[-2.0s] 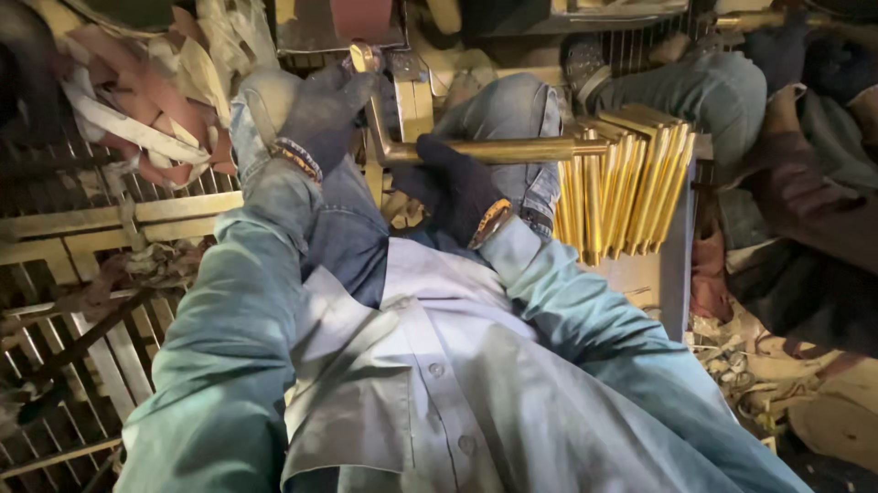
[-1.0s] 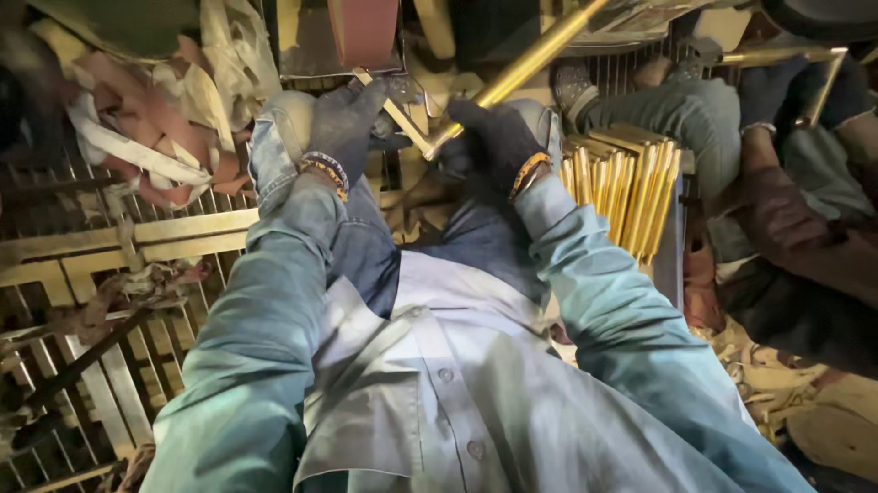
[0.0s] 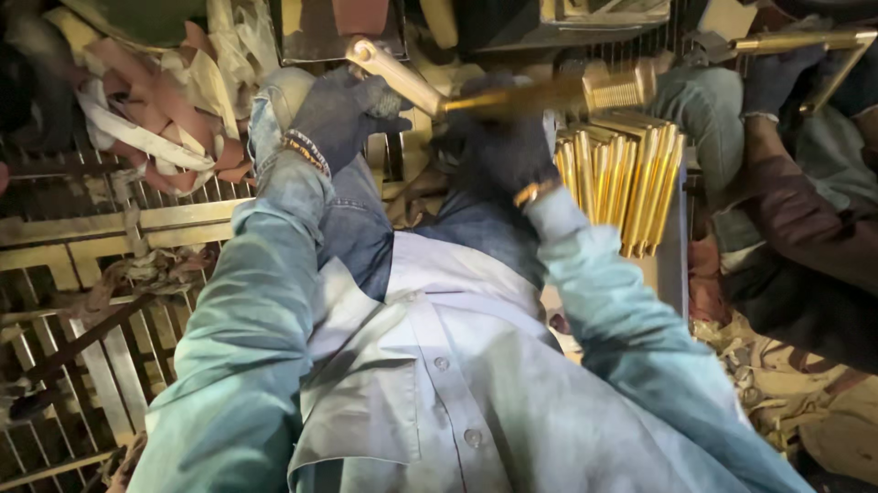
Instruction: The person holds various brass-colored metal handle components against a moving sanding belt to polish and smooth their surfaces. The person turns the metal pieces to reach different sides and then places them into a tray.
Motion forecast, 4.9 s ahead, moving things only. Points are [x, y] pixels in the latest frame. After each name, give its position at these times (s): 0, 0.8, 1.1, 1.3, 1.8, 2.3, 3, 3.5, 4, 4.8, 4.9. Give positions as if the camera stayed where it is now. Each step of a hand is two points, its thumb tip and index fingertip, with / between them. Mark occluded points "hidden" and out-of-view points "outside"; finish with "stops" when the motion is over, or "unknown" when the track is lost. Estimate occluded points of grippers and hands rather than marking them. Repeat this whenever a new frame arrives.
L-shaped brass handle: [494, 100] [466, 53] [490, 118] [448, 72] [429, 38] [475, 116] [425, 47] [405, 51] [405, 43] [440, 42] [445, 44]
left hand: [400, 121]/[390, 96] [386, 72]/[399, 71] [388, 104]/[408, 80] [364, 63]/[392, 63] [372, 71]/[400, 81] [330, 62]/[363, 75] [326, 53]/[352, 68] [299, 36]/[333, 55] [309, 37]/[341, 48] [370, 59]/[376, 75] [323, 40]/[345, 66]
right hand: [452, 115]/[463, 90] [472, 22]/[470, 5] [462, 123]/[461, 105] [456, 47]/[449, 56] outside [452, 135]/[456, 98] [404, 69]/[440, 22] [382, 63]/[412, 31] [390, 58]/[430, 19] [417, 63]/[446, 27] [417, 70]/[443, 39]

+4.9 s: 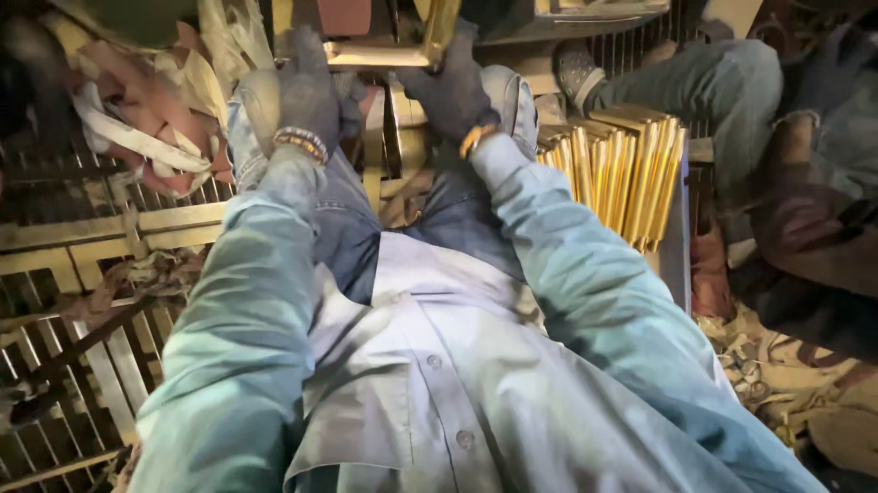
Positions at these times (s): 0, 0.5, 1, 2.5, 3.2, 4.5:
L-shaped brass handle: [428, 47] [446, 152] [407, 130] [396, 59] stops
left hand: [306, 48]/[330, 73] [282, 86]/[308, 81] [321, 152]/[330, 135] [338, 69]/[337, 57] [341, 71]/[337, 66] [341, 68]/[361, 72]
right hand: [401, 74]/[426, 42] [413, 169]/[419, 140] [414, 127]/[404, 98] [425, 9]/outside [428, 4]/outside outside

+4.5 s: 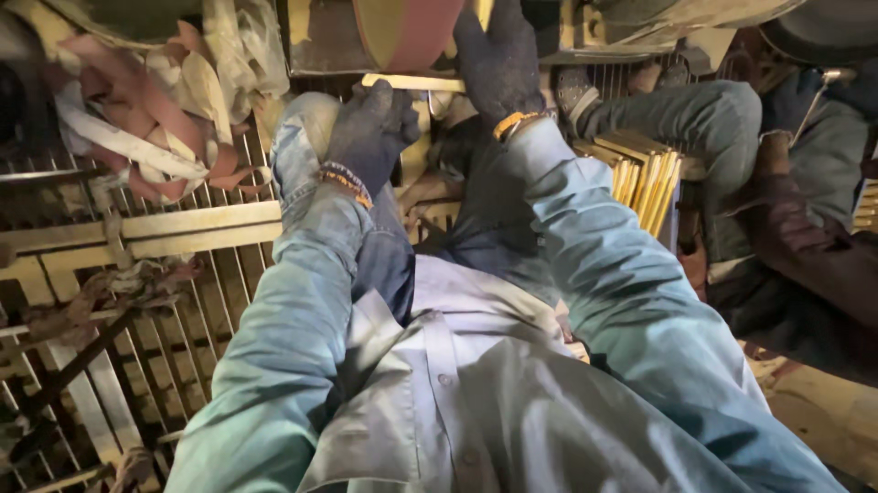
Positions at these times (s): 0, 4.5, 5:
L-shaped brass handle: [439, 82] outside outside
left hand: [381, 89]/[398, 93] outside outside

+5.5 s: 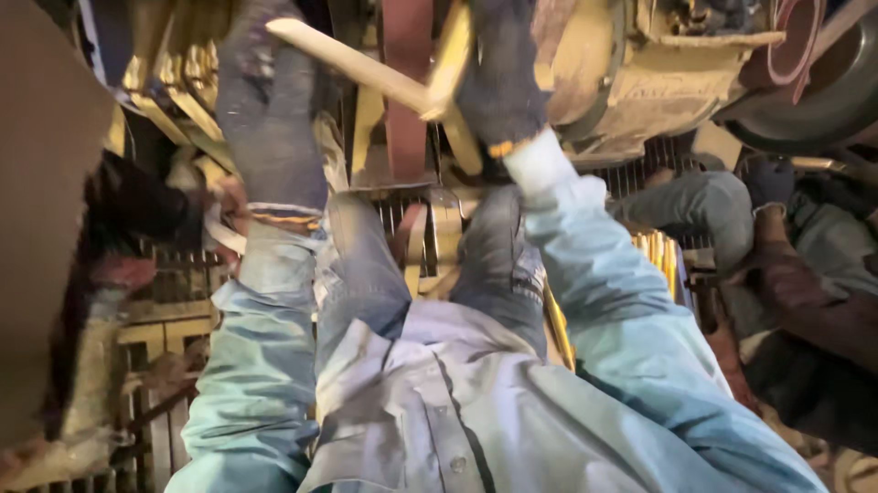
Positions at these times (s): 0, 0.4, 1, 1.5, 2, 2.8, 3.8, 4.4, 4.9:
L-shaped brass handle: [425, 93] [429, 218] [410, 224] [402, 213] [409, 205] [404, 201] [410, 191] [458, 259] [372, 243]
left hand: [301, 50]/[287, 30] [288, 157]/[267, 130] [333, 219]/[331, 186] [356, 213]/[378, 221] [364, 206]/[384, 213] [369, 200]/[386, 202] [363, 204]/[378, 214] [396, 264]/[398, 225] [355, 239]/[362, 230]

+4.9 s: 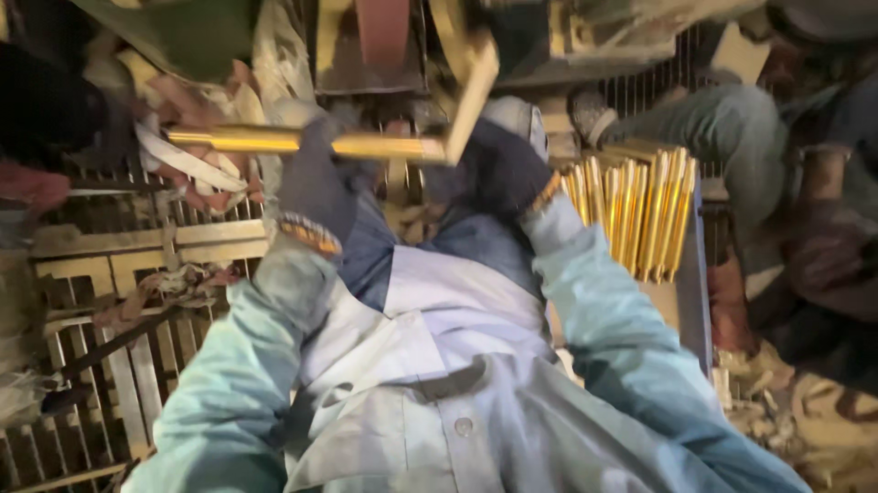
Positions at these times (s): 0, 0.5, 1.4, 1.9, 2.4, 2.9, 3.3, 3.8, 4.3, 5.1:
L-shaped brass handle: [370, 145] [347, 90] [336, 87] [353, 91] [342, 92] [340, 98] [315, 147] [104, 39] outside outside
left hand: [351, 139]/[358, 128] [307, 70]/[323, 77] [311, 73]/[329, 77] [331, 88]/[345, 78] [320, 75]/[336, 80] [321, 78]/[340, 84] [329, 168]/[333, 155] [202, 79]/[175, 68] outside outside
right hand: [449, 177]/[438, 136] [415, 88]/[399, 91] [397, 127]/[391, 107] [445, 126]/[428, 100] [390, 134]/[394, 104] [398, 143]/[401, 114] [398, 164]/[384, 165] [350, 133]/[323, 152] [387, 150]/[377, 146] [369, 128]/[364, 141]

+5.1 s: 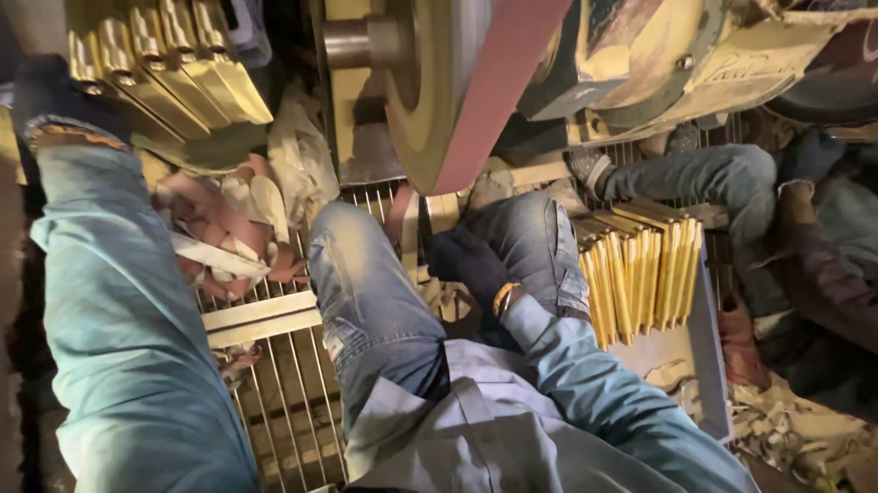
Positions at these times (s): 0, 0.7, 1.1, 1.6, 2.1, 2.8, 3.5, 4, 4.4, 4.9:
L-shaped brass handle: [107, 82] [134, 137] [134, 137] hidden hidden hidden hidden hidden hidden hidden
L-shaped brass handle: hidden hidden hidden hidden [611, 357] [616, 311] [523, 216] [490, 194] [480, 191] [515, 197]
left hand: [87, 51]/[62, 38] [22, 23]/outside [251, 263]/[266, 231] [455, 311]/[473, 294] [503, 323]/[495, 313] [552, 326]/[548, 313] [501, 230]/[503, 229] [476, 211]/[477, 210] [463, 197]/[463, 210] [485, 196]/[483, 202]
right hand: [440, 240]/[433, 249] [439, 244]/[425, 242] [434, 276]/[422, 270] [507, 389]/[476, 371] [608, 331]/[613, 327] [611, 328]/[629, 306] [530, 218]/[537, 188] [500, 195]/[498, 178] [491, 195]/[491, 171] [530, 203]/[536, 174]

